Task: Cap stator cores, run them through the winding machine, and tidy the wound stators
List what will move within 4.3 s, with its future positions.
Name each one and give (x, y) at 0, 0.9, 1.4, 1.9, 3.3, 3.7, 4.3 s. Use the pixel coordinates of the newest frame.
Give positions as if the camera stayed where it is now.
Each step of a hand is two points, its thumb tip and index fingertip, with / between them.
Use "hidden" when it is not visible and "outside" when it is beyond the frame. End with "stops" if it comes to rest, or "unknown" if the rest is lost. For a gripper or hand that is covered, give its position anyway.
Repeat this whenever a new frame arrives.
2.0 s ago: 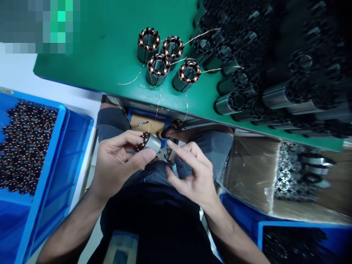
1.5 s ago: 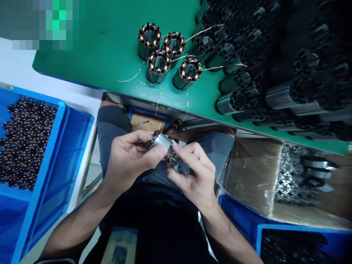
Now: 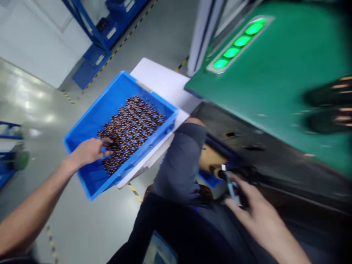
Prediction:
blue-handled wire cutters: (232, 188) (339, 254) (322, 247) (308, 233) (261, 190) (262, 190) (264, 190)
copper-wound stator: hidden outside (295, 207) (277, 196) (197, 149) (91, 145) hidden
left hand: (116, 152)/(114, 144) outside (313, 222)/(304, 217) (298, 210)/(281, 205) (199, 151)/(184, 152) (99, 146)/(94, 143) (127, 136)/(120, 126)
right hand: (226, 193)/(225, 177) (311, 252)/(316, 222) (297, 246)/(297, 214) (287, 233)/(285, 204) (244, 194)/(250, 172) unknown

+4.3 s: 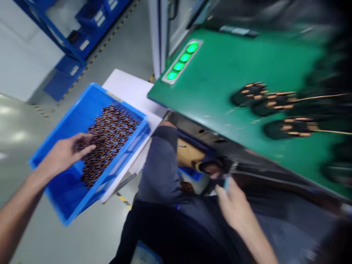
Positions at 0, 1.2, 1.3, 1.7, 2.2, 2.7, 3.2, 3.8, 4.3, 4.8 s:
blue-handled wire cutters: (228, 180) (256, 215) (255, 214) (256, 216) (256, 206) (263, 211) (202, 191) (212, 180) (208, 179) hidden
copper-wound stator: (249, 95) (226, 188) (225, 189) (223, 189) (233, 173) (249, 182) (181, 167) (128, 153) (73, 165) hidden
left hand: (102, 148)/(96, 139) (250, 199)/(235, 194) (250, 200)/(234, 195) (245, 197)/(232, 195) (256, 187)/(250, 186) (270, 194)/(267, 195) (192, 176)/(181, 176) (128, 152)/(127, 152) (81, 164)/(75, 163) (95, 161)/(89, 154)
right hand: (216, 185)/(212, 176) (241, 222)/(239, 190) (241, 222)/(239, 189) (241, 220)/(235, 192) (230, 201)/(273, 185) (230, 198)/(275, 186) (195, 194)/(194, 171) (203, 182)/(206, 162) (204, 188)/(206, 169) unknown

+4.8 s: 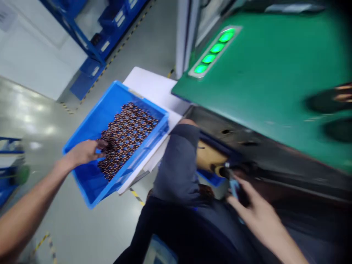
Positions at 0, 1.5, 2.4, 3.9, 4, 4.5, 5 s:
blue-handled wire cutters: hidden (323, 237) (316, 227) (237, 188) (236, 187) (249, 193) (316, 224)
copper-wound stator: (340, 130) (267, 197) (292, 185) (98, 153) (107, 142) hidden hidden
copper-wound stator: (332, 99) (332, 99) (332, 99) hidden hidden (346, 86) (276, 186)
left hand: (114, 154)/(109, 147) (314, 216)/(296, 209) (317, 198)/(309, 198) (109, 148)/(100, 153) (114, 142)/(103, 142) outside (322, 205)/(296, 197)

